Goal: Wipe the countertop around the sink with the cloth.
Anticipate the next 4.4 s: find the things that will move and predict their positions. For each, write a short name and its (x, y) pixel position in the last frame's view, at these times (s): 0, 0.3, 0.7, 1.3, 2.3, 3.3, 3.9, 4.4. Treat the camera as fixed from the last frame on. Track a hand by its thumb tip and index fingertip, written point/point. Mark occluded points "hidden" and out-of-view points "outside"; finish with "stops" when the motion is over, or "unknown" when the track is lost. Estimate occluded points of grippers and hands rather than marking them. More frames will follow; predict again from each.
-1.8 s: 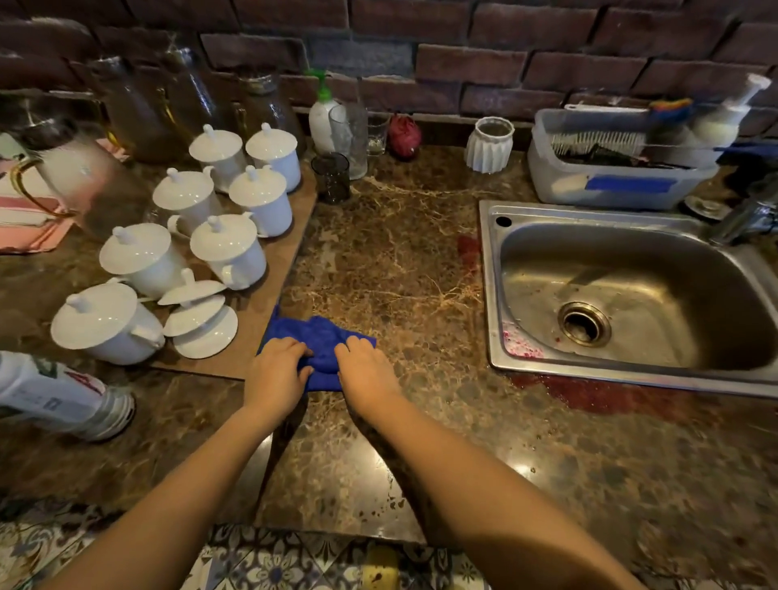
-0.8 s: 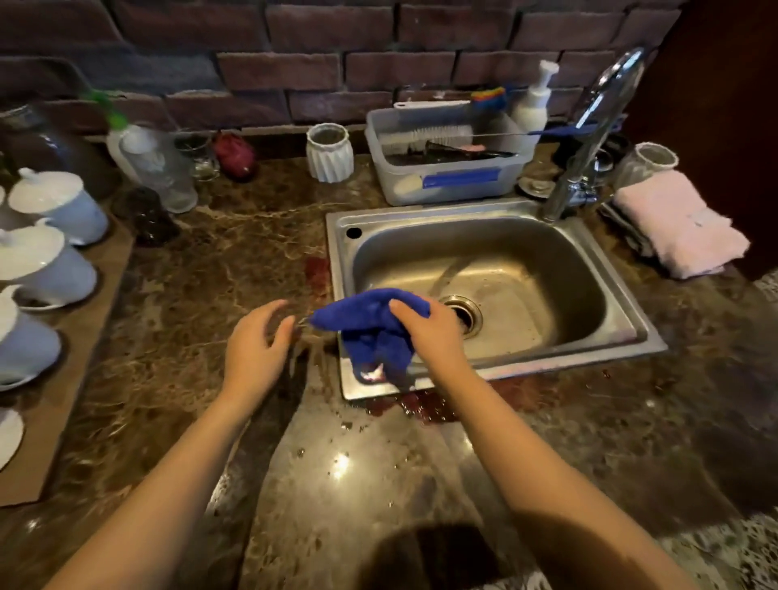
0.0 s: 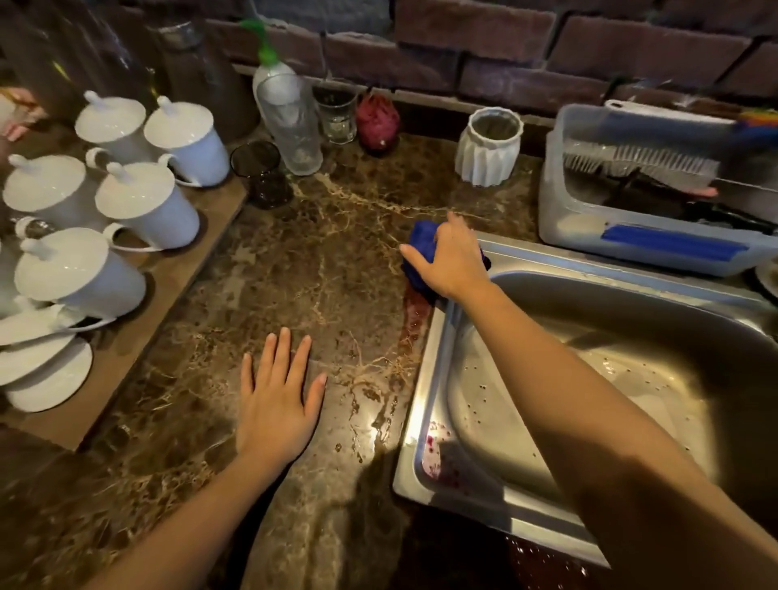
blue cloth: (428, 255) (425, 254) (398, 312) (382, 388) (377, 324) (427, 524) (482, 440) (448, 475)
left hand: (320, 374)/(301, 337) (321, 373)/(302, 337) (320, 374)/(302, 337) (316, 374)/(302, 336) (285, 452)/(273, 398) (287, 454)/(275, 398) (349, 497)/(345, 435) (351, 496)/(347, 435)
right hand: (406, 247)/(436, 240) (410, 259)/(428, 227) (389, 330)/(398, 297) (376, 423)/(376, 372) (360, 342)/(373, 310) outside/(406, 537) (472, 446)/(478, 406) (451, 509)/(428, 477)

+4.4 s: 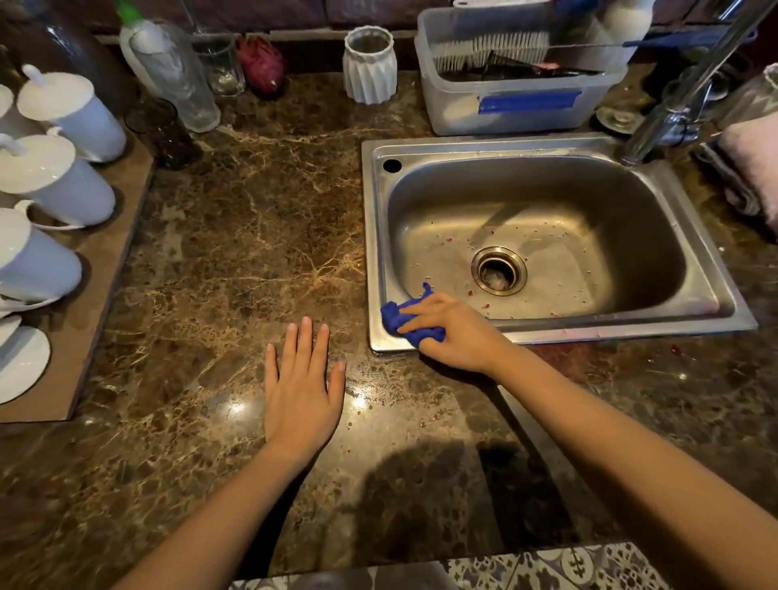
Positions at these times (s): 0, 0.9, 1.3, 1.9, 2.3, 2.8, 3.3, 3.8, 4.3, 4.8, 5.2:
blue cloth: (411, 320) (475, 319) (556, 297) (700, 343) (600, 360) (511, 356) (455, 383) (466, 345) (551, 276) (495, 364) (459, 353)
left hand: (339, 362)/(321, 323) (345, 354)/(322, 318) (365, 361)/(339, 327) stops
right hand: (420, 341)/(397, 330) (477, 328)/(461, 307) (551, 291)/(551, 270) (695, 350)/(715, 330) (585, 366)/(603, 335) (491, 361)/(510, 330) (445, 372)/(484, 343) (441, 339)/(479, 329) (540, 254)/(567, 263) (455, 378)/(504, 351) (445, 377)/(464, 338)

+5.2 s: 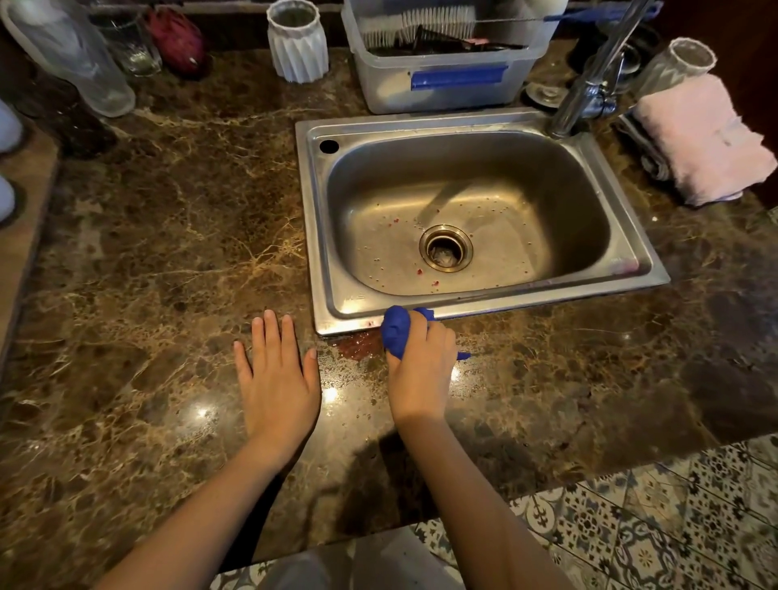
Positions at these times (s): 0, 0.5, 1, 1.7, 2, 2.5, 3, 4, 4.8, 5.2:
blue cloth: (405, 330) (444, 308) (398, 297) (406, 342) (328, 343) (434, 341) (436, 332) (622, 255) (623, 272) (537, 280)
left hand: (308, 350)/(282, 319) (309, 349)/(282, 317) (309, 350)/(282, 318) (300, 360)/(280, 323) (292, 360)/(277, 326) (304, 361)/(280, 322) (381, 369)/(356, 333) (512, 319)/(475, 288) stops
right hand: (394, 354)/(409, 314) (459, 275)/(437, 278) (378, 308)/(409, 292) (406, 362)/(406, 330) (338, 373)/(315, 345) (450, 366)/(427, 336) (439, 357)/(431, 327) (639, 268)/(619, 247) (628, 282)/(625, 294) (541, 281)/(541, 289)

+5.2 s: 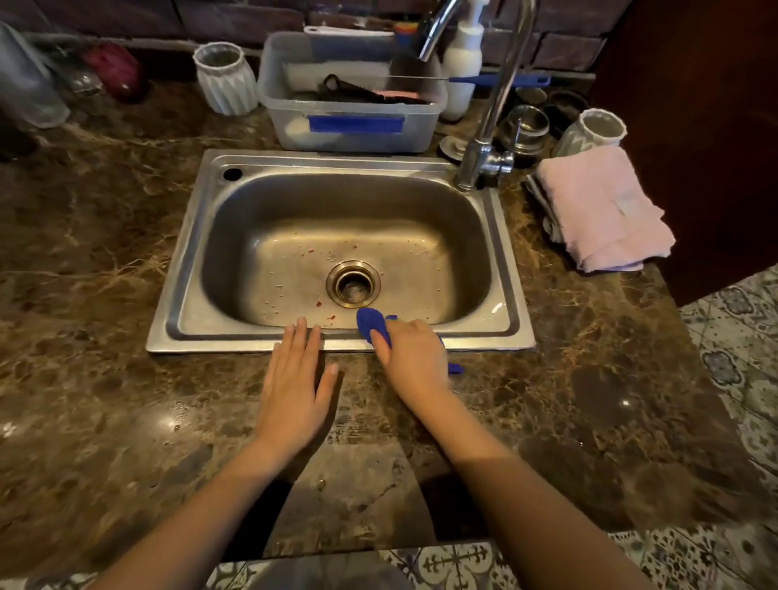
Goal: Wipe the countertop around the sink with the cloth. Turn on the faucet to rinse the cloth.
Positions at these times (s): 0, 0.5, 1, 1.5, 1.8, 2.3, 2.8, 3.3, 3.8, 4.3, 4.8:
blue cloth: (378, 326) (335, 326) (345, 285) (326, 313) (384, 270) (429, 215) (425, 211) (411, 196) (396, 195) (393, 197) (392, 202)
left hand: (335, 362)/(314, 321) (266, 368)/(233, 338) (268, 370)/(235, 341) (265, 366)/(233, 343) (268, 355)/(246, 324) (400, 222)/(414, 219) (396, 178)/(408, 173) (391, 172)/(397, 164) (374, 169)/(376, 162) (369, 171)/(374, 164) (371, 178)/(375, 170)
right hand: (376, 327)/(387, 335) (326, 322)/(333, 314) (336, 273)/(340, 294) (308, 301)/(324, 317) (394, 236)/(376, 250) (443, 170)/(431, 184) (457, 190)/(458, 200) (520, 125)/(512, 143) (520, 118)/(508, 138) (524, 120)/(513, 139) (525, 121)/(510, 142)

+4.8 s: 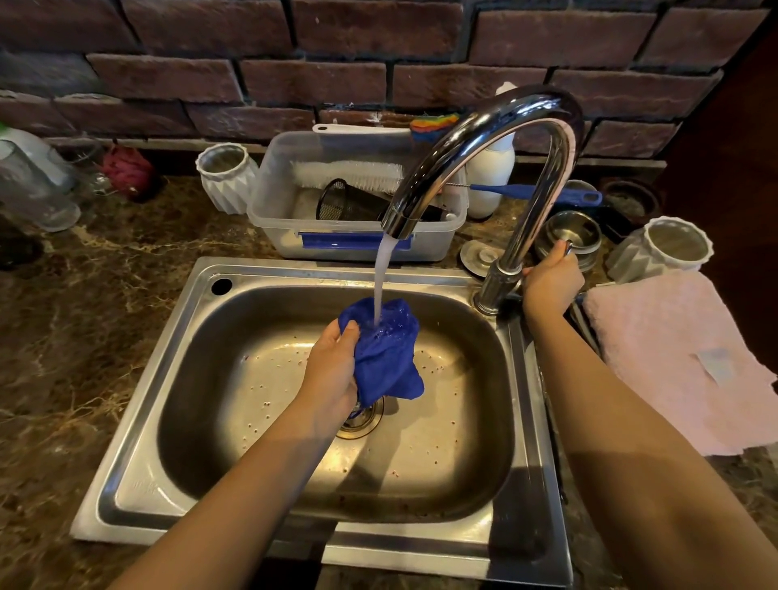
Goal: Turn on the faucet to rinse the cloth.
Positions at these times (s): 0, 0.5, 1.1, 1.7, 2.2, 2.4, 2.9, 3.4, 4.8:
blue cloth: (384, 350) (375, 353) (357, 378) (354, 383) (364, 381) (361, 358) (351, 372) (369, 350) (372, 374)
left hand: (358, 321)/(367, 308) (358, 324)/(360, 312) (338, 318)/(355, 326) (337, 304)/(371, 331) (352, 343)/(361, 347) (334, 353)/(344, 358) (340, 321)/(371, 333) (363, 318)/(368, 320) (367, 342)/(383, 351)
right hand: (566, 241)/(547, 258) (536, 275)/(541, 271) (365, 333)/(350, 329) (360, 316)/(352, 342) (389, 305)/(375, 327) (376, 298)/(368, 315) (341, 331)/(350, 336) (376, 311)/(379, 329) (380, 323)/(376, 344)

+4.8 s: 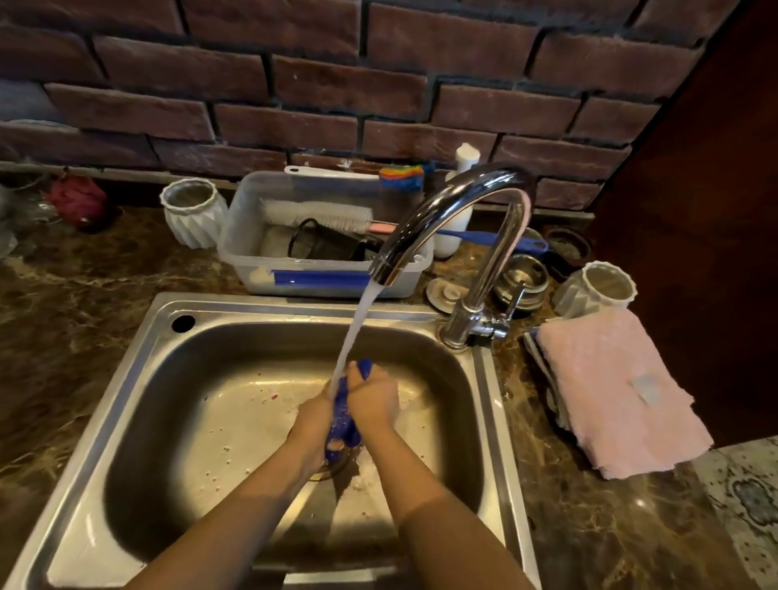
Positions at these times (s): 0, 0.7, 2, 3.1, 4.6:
blue cloth: (345, 411) (329, 435) (306, 415) (326, 424) (325, 435)
left hand: (340, 379)/(356, 388) (331, 406)/(348, 421) (272, 369)/(279, 360) (318, 384)/(319, 388) (309, 376)/(336, 396)
right hand: (352, 359)/(348, 380) (324, 367)/(328, 389) (347, 402)/(346, 387) (326, 399)/(326, 386) (325, 392)/(324, 398)

